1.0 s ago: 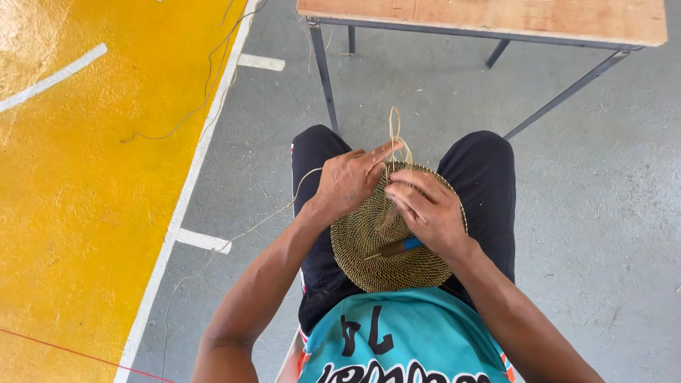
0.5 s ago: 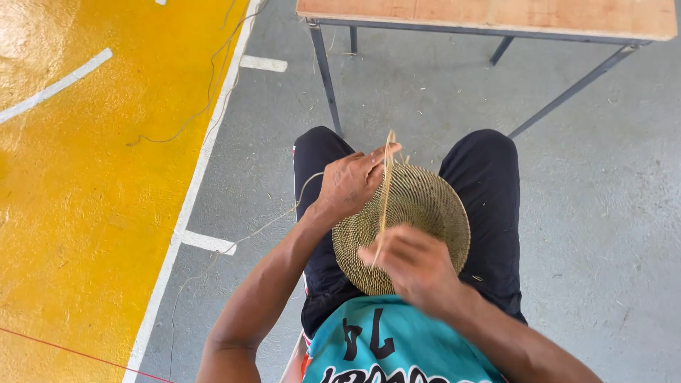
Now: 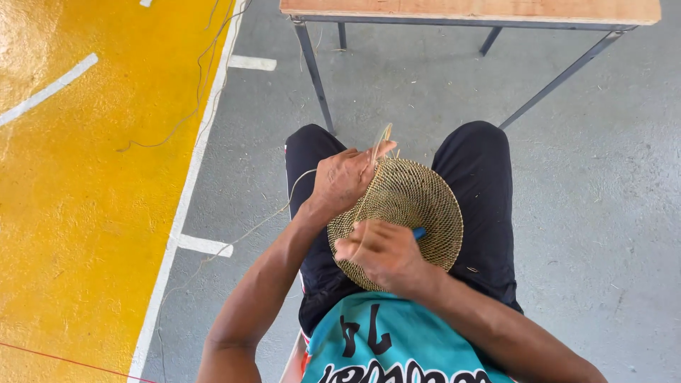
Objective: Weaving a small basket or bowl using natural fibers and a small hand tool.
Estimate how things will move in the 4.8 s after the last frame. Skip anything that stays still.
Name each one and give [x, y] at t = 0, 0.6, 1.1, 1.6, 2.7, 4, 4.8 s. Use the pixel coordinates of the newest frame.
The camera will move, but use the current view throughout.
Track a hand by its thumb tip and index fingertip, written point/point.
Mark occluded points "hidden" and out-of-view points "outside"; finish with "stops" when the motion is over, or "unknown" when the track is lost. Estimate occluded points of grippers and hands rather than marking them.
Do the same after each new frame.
pale weaving fiber strand: [373, 170] [350, 171] [325, 219] [400, 329] [421, 291] [445, 99] [405, 83]
left hand: [376, 160]/[390, 137] [375, 160]/[388, 139] [374, 157]/[391, 141] [390, 161]/[382, 155] [380, 160]/[379, 157] [383, 155]/[379, 153] [383, 160]/[395, 148]
right hand: [350, 241]/[343, 239] [357, 221]/[353, 220] [342, 310]/[333, 312] [412, 146]/[410, 143] [411, 169]/[409, 159] [391, 191]/[388, 187] [403, 117]/[405, 108]

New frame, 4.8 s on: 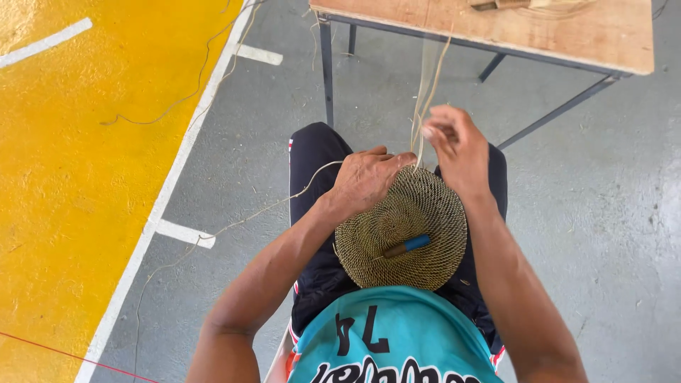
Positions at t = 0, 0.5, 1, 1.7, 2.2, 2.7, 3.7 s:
pale weaving fiber strand: [431, 96] [411, 140] [435, 173] [421, 241] [477, 188] [492, 181] [498, 196]
right hand: [425, 128]/[427, 120] [393, 218]/[389, 214] [519, 145]/[523, 140] [612, 250]/[580, 249] [426, 145]/[423, 131] [433, 142]/[436, 133] [423, 154]/[424, 148]

